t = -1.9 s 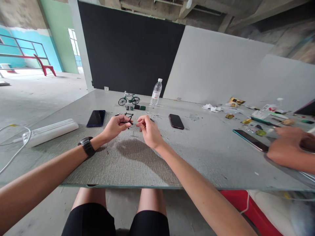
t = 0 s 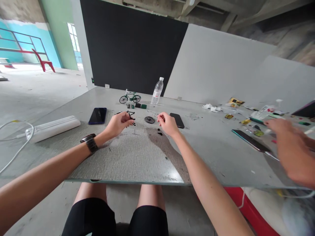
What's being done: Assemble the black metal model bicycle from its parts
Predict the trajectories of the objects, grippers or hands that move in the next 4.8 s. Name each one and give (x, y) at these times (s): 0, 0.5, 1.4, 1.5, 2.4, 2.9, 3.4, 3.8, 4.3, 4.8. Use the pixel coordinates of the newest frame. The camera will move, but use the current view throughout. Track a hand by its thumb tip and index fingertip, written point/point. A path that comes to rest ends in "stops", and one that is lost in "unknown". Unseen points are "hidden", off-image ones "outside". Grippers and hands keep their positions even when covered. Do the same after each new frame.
black model bicycle front fork: (131, 121) (132, 120) (132, 117) (131, 119) (131, 120) (131, 120) (131, 119) (131, 119) (129, 116) (135, 127)
black spoked model wheel: (150, 120) (150, 119) (147, 115) (143, 118) (138, 121) (138, 121) (138, 120) (137, 119) (136, 117) (142, 131)
left hand: (135, 121)/(130, 122) (136, 123)/(132, 121) (133, 118)/(131, 116) (133, 118)/(132, 116) (137, 122)/(138, 123) (137, 122)/(138, 123) (136, 121)/(137, 122) (136, 120)/(137, 122) (134, 118)/(135, 119) (140, 131)/(141, 131)
right hand: (159, 117)/(158, 119) (149, 120)/(151, 117) (149, 115)/(148, 116) (145, 117)/(144, 118) (141, 119)/(139, 120) (142, 118)/(140, 121) (164, 120)/(164, 120) (163, 124)/(162, 123) (162, 124)/(161, 124) (161, 125)/(159, 124)

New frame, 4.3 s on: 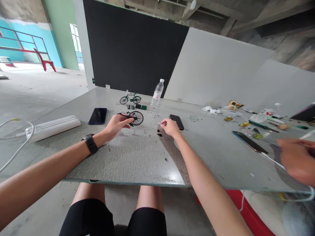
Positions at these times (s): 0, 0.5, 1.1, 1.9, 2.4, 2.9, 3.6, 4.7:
black model bicycle front fork: (129, 117) (135, 128) (137, 137) (118, 106) (125, 113) stops
black spoked model wheel: (136, 118) (142, 132) (143, 142) (127, 106) (133, 115) stops
left hand: (134, 119)/(134, 120) (140, 132)/(140, 132) (141, 143)/(142, 141) (125, 108)/(123, 107) (131, 116)/(129, 116) stops
right hand: (162, 126)/(160, 125) (160, 126)/(159, 126) (159, 126)/(159, 126) (160, 125)/(159, 125) (143, 133)/(144, 133) (143, 125)/(142, 127) (137, 131)/(133, 131) (136, 134)/(131, 135)

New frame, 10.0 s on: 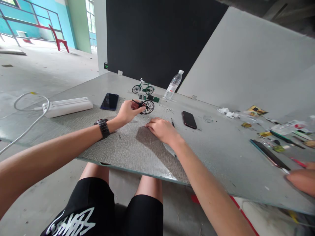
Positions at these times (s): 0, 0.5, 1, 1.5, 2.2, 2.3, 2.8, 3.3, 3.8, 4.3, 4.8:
left hand: (146, 108)/(142, 108) (146, 108)/(142, 107) (146, 108)/(142, 108) (146, 107)/(142, 108) (145, 106)/(142, 107) (145, 106)/(143, 107) (147, 109)/(144, 110) (147, 108)/(145, 108) (144, 105)/(143, 105) (147, 110)/(145, 109) (150, 113)/(149, 111)
right hand: (149, 126)/(146, 127) (149, 126)/(147, 127) (149, 126)/(147, 127) (150, 126)/(147, 126) (157, 115)/(153, 112) (159, 113)/(155, 109) (155, 113)/(152, 114) (153, 114)/(151, 116) (154, 114)/(152, 116) (156, 113)/(153, 115) (149, 116)/(149, 119)

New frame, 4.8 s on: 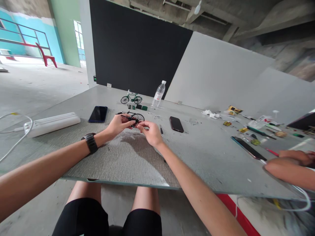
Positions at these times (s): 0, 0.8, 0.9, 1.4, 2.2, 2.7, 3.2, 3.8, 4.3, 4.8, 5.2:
black model bicycle front fork: (129, 118) (130, 118) (130, 118) (129, 119) (130, 121) (131, 123) (130, 123) (126, 117) (127, 119) (129, 125) (129, 124)
black spoked model wheel: (137, 120) (138, 120) (138, 120) (138, 120) (138, 120) (140, 121) (139, 122) (133, 117) (135, 120) (137, 127) (136, 126)
left hand: (136, 121)/(136, 120) (136, 121)/(135, 119) (137, 122)/(135, 119) (137, 123)/(133, 120) (137, 123)/(132, 122) (139, 126)/(135, 124) (139, 127)/(133, 124) (135, 120)/(130, 118) (137, 123)/(131, 119) (138, 130)/(136, 125) (138, 130)/(138, 124)
right hand: (136, 125)/(136, 128) (138, 122)/(138, 125) (138, 122)/(138, 125) (137, 123)/(138, 126) (138, 123)/(139, 127) (139, 122)/(141, 124) (137, 123)/(144, 122) (136, 134)/(138, 135) (142, 125)/(141, 126) (140, 123)/(139, 125) (139, 125)/(138, 125)

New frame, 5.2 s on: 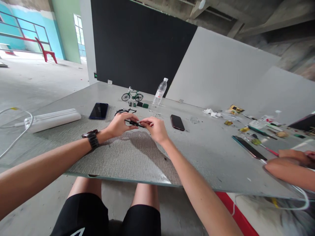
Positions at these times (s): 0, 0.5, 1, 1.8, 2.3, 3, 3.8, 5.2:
black model bicycle front fork: (130, 121) (130, 120) (130, 120) (130, 119) (122, 113) (124, 114) (124, 115) (131, 123)
black spoked model wheel: (137, 124) (137, 123) (137, 124) (137, 123) (130, 113) (132, 115) (132, 116) (137, 127)
left hand: (139, 127)/(139, 122) (139, 126)/(139, 122) (139, 126)/(138, 123) (138, 125)/(138, 122) (133, 115)/(130, 112) (133, 117)/(132, 114) (134, 118)/(132, 115) (139, 130)/(137, 123)
right hand: (140, 122)/(139, 123) (139, 122)/(139, 124) (146, 117)/(143, 121) (164, 118)/(164, 121) (161, 121)/(161, 123) (135, 125)/(134, 125) (136, 129)/(137, 131) (139, 124)/(139, 127)

